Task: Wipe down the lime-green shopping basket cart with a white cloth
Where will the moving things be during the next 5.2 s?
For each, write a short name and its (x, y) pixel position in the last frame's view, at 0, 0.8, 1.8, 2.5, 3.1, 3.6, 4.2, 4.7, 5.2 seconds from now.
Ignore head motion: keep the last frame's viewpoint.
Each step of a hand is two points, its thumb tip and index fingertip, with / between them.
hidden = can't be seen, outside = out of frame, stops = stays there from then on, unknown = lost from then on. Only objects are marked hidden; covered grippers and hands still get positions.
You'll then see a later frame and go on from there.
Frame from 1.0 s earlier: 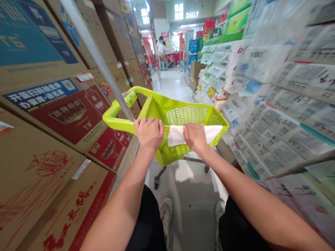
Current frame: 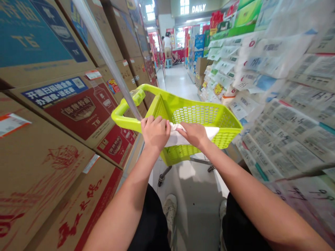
lime-green shopping cart: (179, 125) (181, 124) (174, 123) (179, 123) (181, 123) (177, 121) (171, 114) (172, 118) (175, 117)
white cloth: (188, 134) (192, 133) (206, 134) (196, 134) (197, 132) (197, 131) (201, 115) (212, 129) (210, 103)
left hand: (167, 121)/(167, 128) (169, 121)/(169, 127) (163, 119)/(162, 126) (167, 119)/(167, 125) (174, 122)/(174, 127) (170, 121)/(168, 113) (193, 134)/(192, 122) (160, 117)/(158, 106) (186, 133)/(184, 109)
right hand: (176, 129)/(182, 129) (182, 128)/(188, 128) (195, 131)/(200, 128) (187, 130)/(194, 129) (176, 128)/(182, 128) (193, 126)/(194, 127) (211, 110)/(204, 115) (214, 103)/(200, 104) (192, 112)/(192, 101)

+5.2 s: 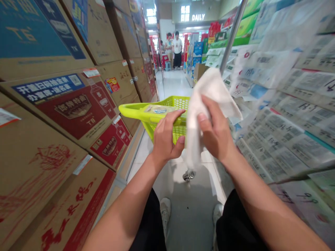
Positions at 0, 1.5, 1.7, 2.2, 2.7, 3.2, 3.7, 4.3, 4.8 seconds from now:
lime-green shopping cart: (175, 120) (184, 123) (184, 122) (185, 117) (184, 121) (190, 122) (192, 123) (198, 128) (206, 127)
white cloth: (209, 108) (221, 122) (226, 115) (209, 118) (222, 111) (220, 122) (235, 118) (245, 121) (226, 128)
left hand: (186, 136)/(185, 113) (168, 122)/(169, 117) (169, 122)/(170, 116) (183, 130)/(176, 109) (177, 124)/(176, 113) (179, 127)/(173, 109) (181, 131)/(181, 119) (185, 134)/(182, 121) (182, 135)/(175, 135)
right hand: (192, 116)/(192, 106) (216, 113)/(213, 117) (218, 117)/(214, 111) (180, 120)/(176, 114) (210, 107)/(206, 101) (203, 114)/(207, 125) (211, 113)/(217, 120) (196, 118)/(203, 123) (195, 128)/(201, 132)

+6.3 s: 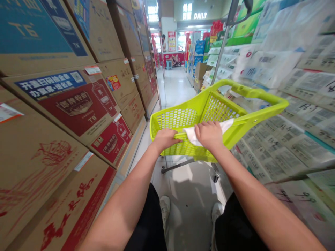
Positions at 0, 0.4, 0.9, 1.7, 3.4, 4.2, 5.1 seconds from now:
white cloth: (207, 132) (206, 129) (194, 133) (211, 129) (214, 130) (194, 135) (192, 137)
right hand: (196, 126)/(199, 130) (201, 122)/(204, 127) (182, 134)/(186, 135) (202, 123)/(205, 128) (205, 128)/(205, 127) (187, 135)/(189, 132) (179, 139)/(183, 137)

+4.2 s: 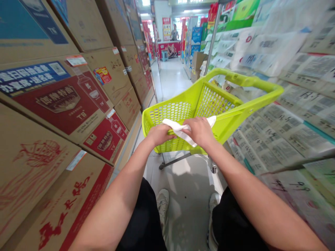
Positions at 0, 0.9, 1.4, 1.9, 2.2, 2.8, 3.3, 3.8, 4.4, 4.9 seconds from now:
white cloth: (189, 129) (188, 132) (208, 124) (187, 133) (206, 125) (189, 132) (208, 124) (192, 131) (193, 132) (213, 123)
right hand: (183, 130)/(185, 127) (174, 134)/(179, 132) (203, 123)/(204, 121) (174, 133)/(179, 132) (200, 124)/(202, 123) (176, 132)/(180, 130) (197, 125)/(201, 124) (181, 130)/(185, 127) (182, 131)/(186, 129) (199, 124)/(205, 120)

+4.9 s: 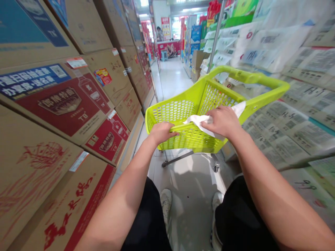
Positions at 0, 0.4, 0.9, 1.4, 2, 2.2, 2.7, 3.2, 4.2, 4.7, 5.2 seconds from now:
white cloth: (215, 121) (198, 127) (223, 119) (211, 123) (201, 130) (204, 130) (198, 127) (195, 115) (192, 133) (210, 128) (232, 119)
left hand: (178, 134)/(173, 131) (179, 134)/(175, 131) (181, 135)/(176, 133) (182, 135)/(179, 129) (184, 129)/(183, 126) (184, 127)/(186, 125) (173, 118)/(176, 117) (171, 118)/(173, 117) (177, 128)/(172, 137) (181, 127)/(180, 132) (177, 125)/(178, 130)
right hand: (201, 123)/(206, 119) (182, 131)/(185, 126) (205, 114)/(208, 117) (198, 118)/(200, 123) (202, 114)/(204, 116) (207, 116)/(210, 118) (211, 135)/(203, 120) (211, 110)/(204, 109) (191, 122)/(197, 124) (187, 127)/(191, 126) (206, 116)/(209, 120)

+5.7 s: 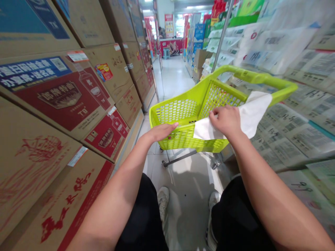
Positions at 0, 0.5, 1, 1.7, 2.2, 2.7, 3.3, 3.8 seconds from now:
white cloth: (233, 119) (219, 122) (208, 127) (216, 124) (211, 126) (201, 130) (199, 131) (203, 129)
right hand: (208, 114)/(211, 118) (205, 116)/(208, 119) (199, 119)/(201, 124) (197, 119)/(203, 123) (194, 121)/(200, 125) (185, 125)/(188, 128) (179, 130)/(183, 129) (184, 124)/(188, 127)

